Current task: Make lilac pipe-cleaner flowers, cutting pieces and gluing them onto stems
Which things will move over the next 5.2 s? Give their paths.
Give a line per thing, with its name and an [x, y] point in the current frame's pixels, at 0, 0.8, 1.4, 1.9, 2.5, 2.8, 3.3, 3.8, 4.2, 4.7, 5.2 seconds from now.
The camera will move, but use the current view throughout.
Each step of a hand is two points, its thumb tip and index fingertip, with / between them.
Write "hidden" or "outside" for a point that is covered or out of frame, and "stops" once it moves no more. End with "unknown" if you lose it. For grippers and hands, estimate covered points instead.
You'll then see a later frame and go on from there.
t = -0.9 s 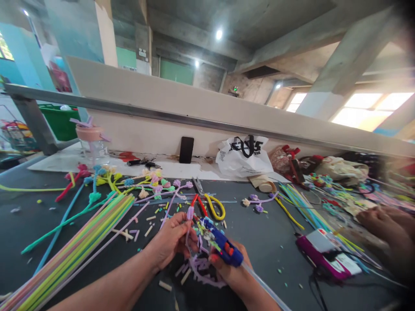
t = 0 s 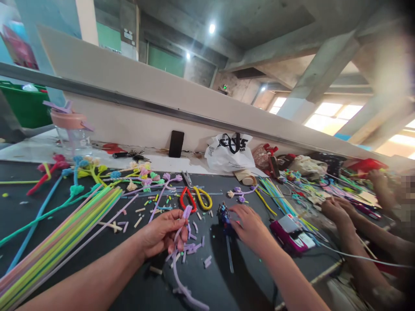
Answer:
lilac pipe-cleaner stem: [175, 249] [173, 247] [175, 247] [176, 251] [176, 256] [177, 264] [177, 270] [177, 272] [179, 270] stops
short lilac pipe-cleaner piece: hidden hidden [190, 229] [189, 229] [198, 226] [198, 230] stops
left hand: [186, 220]/[184, 223] [183, 217]/[183, 220] [187, 219]/[185, 222] [188, 224]/[187, 228] [190, 230]/[188, 232] [193, 237]/[191, 240] [193, 244]/[192, 243] [195, 241]/[192, 249] [198, 236]/[192, 245] [198, 235]/[193, 245] [199, 235]/[195, 235]
right hand: [230, 223]/[225, 215] [196, 241]/[190, 244] [196, 230]/[191, 230] [188, 233]/[190, 235] [202, 224]/[203, 228] [206, 227]/[200, 230] [205, 229]/[199, 233] [204, 230]/[198, 235] [207, 225]/[203, 225] [201, 232]/[198, 231] [201, 231]/[199, 233]

